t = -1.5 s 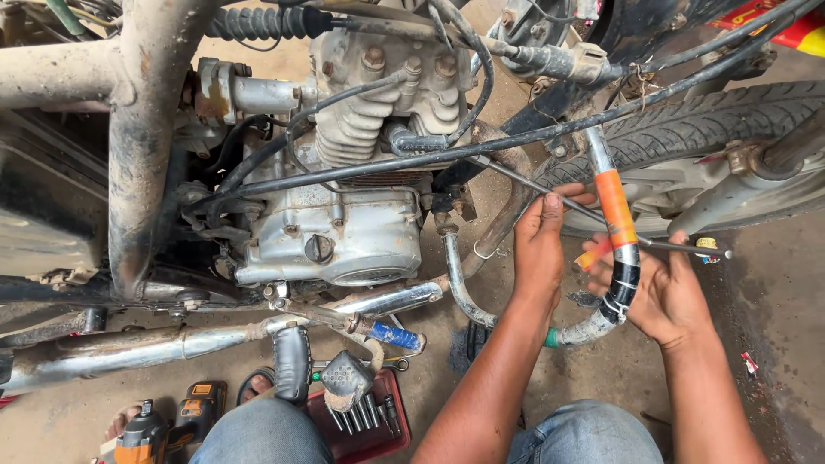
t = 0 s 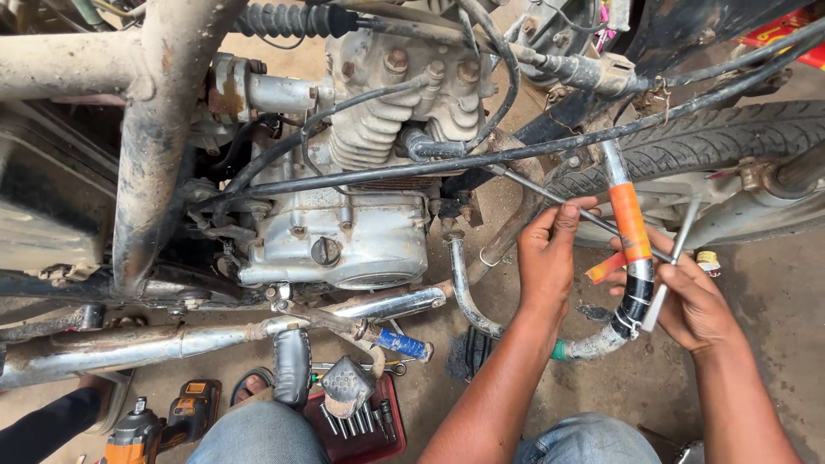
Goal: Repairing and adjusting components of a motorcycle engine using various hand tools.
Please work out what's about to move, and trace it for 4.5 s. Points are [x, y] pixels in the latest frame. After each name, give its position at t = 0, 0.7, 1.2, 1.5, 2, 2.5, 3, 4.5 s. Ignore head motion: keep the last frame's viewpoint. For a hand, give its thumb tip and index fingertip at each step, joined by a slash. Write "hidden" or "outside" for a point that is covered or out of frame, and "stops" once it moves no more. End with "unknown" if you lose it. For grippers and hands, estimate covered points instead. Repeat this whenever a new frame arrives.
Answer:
long metal T-handle socket wrench: [588, 215] [575, 215] [576, 204] [574, 208] [579, 207] [582, 211] [589, 202] [598, 295]
left hand: [577, 204]/[596, 202] [559, 201]/[581, 193] [551, 205]/[546, 201] [501, 162]/[486, 161] [492, 155]/[487, 152] [495, 155]/[490, 151] [491, 150]/[482, 144] [489, 238]/[498, 235]
right hand: [674, 254]/[674, 228] [624, 264]/[596, 264] [608, 238]/[603, 214] [607, 239]/[614, 218] [612, 240]/[605, 222] [602, 235]/[596, 210] [593, 223]/[610, 215] [604, 325]/[611, 316]

